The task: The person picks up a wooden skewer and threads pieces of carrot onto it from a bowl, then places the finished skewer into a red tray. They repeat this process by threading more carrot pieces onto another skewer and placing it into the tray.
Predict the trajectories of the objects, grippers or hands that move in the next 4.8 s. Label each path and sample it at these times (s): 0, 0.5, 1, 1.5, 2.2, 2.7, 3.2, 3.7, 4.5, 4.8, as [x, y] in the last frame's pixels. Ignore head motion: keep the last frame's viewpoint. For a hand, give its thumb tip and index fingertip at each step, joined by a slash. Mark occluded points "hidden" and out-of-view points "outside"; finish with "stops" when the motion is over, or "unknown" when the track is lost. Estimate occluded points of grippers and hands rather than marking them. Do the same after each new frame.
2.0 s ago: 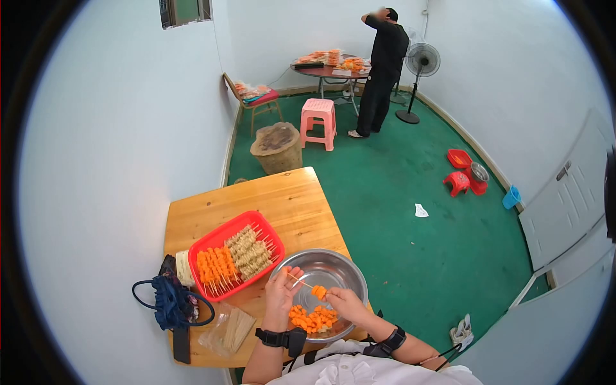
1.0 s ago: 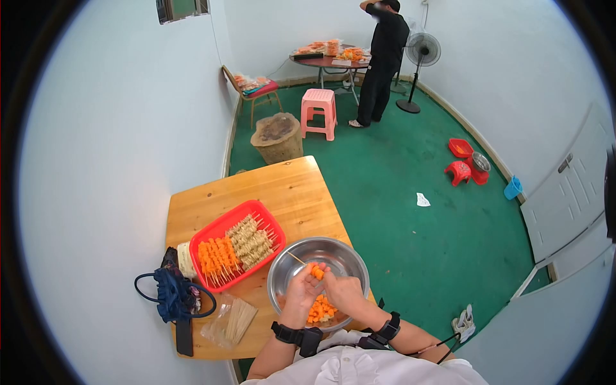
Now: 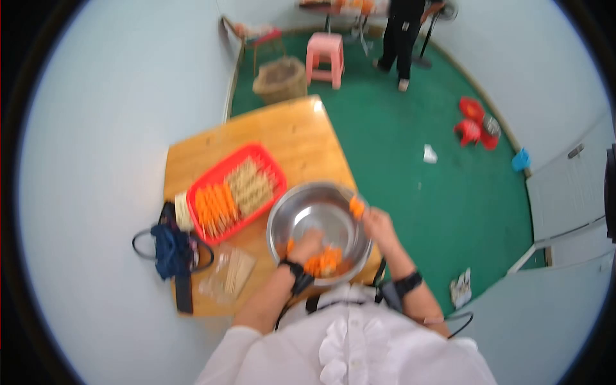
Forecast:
wooden skewer with carrot pieces: [353, 203] [343, 212] [339, 216] [325, 223] [324, 222] [320, 226] [319, 219] [322, 217] [347, 218] [346, 217]
carrot piece: hidden hidden [321, 237] [298, 213] [299, 210] [298, 209] [308, 214] [320, 215] hidden hidden
left hand: [324, 245]/[322, 239] [320, 256]/[324, 247] [319, 238]/[319, 236] [299, 216]/[299, 210] [296, 214]/[295, 209] [295, 213]/[295, 206] [306, 219]/[305, 211] [313, 223]/[317, 212] [328, 252]/[331, 248] [329, 254]/[331, 250]
right hand: [364, 213]/[361, 221] [355, 224]/[352, 230] [353, 226]/[351, 233] [344, 232]/[344, 232] [343, 234]/[344, 233] [334, 233]/[332, 240] [335, 232]/[339, 233] [337, 229]/[341, 230] [359, 228]/[359, 230] [358, 226]/[358, 230]

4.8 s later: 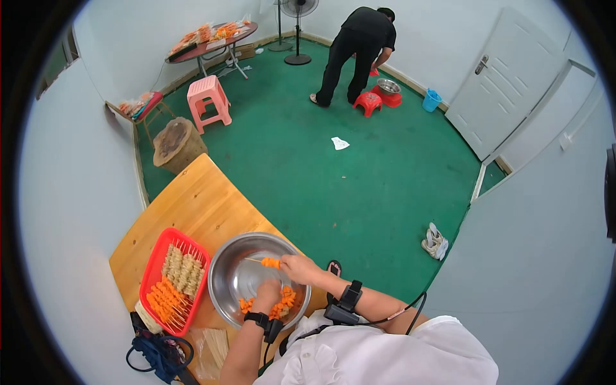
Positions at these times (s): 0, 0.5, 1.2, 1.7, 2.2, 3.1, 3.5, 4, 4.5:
wooden skewer with carrot pieces: [267, 262] [268, 267] [265, 273] [264, 274] [264, 267] [248, 284] stops
carrot piece: hidden [252, 288] [242, 289] [240, 291] [229, 287] [223, 284] stops
left hand: [278, 295]/[278, 290] [254, 288]/[253, 285] [240, 289]/[241, 284] [240, 292]/[240, 286] [228, 287]/[227, 282] [224, 287]/[219, 280] [220, 286]/[216, 279] [223, 285]/[220, 278] [224, 286]/[221, 279]
right hand: [282, 265]/[284, 266] [283, 269]/[286, 271] [281, 274]/[284, 274] [281, 276]/[283, 276] [281, 269]/[282, 271] [269, 283]/[270, 282] stops

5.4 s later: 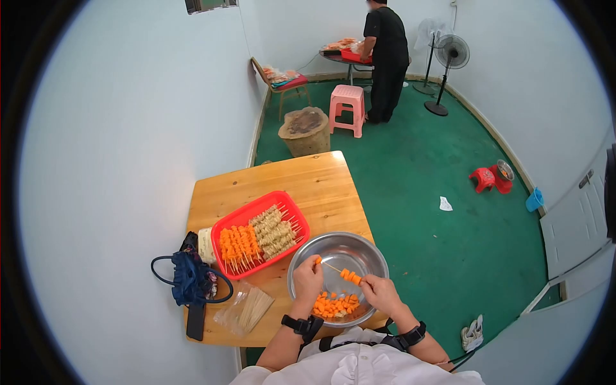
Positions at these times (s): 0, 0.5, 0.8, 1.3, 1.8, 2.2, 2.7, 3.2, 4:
wooden skewer with carrot pieces: [345, 273] [343, 273] [341, 273] [340, 269] [345, 266] [362, 261] [356, 265] stops
carrot piece: [318, 260] [319, 261] [318, 258] [333, 265] [341, 264] hidden hidden hidden hidden
carrot piece: hidden hidden hidden hidden hidden hidden hidden [331, 291] [321, 277]
left hand: [318, 264]/[318, 257] [320, 263]/[319, 256] [317, 263]/[317, 255] [330, 269]/[331, 259] [334, 270]/[336, 258] [331, 294]/[328, 283] [330, 317]/[329, 307] [334, 296]/[335, 293] [318, 272]/[323, 271]
right hand: [363, 283]/[363, 284] [360, 283]/[363, 286] [357, 284]/[360, 287] [355, 282]/[359, 282] [362, 277]/[364, 276] [376, 274]/[374, 276] [370, 275]/[369, 278] [371, 276]/[370, 279] [369, 281]/[369, 283]

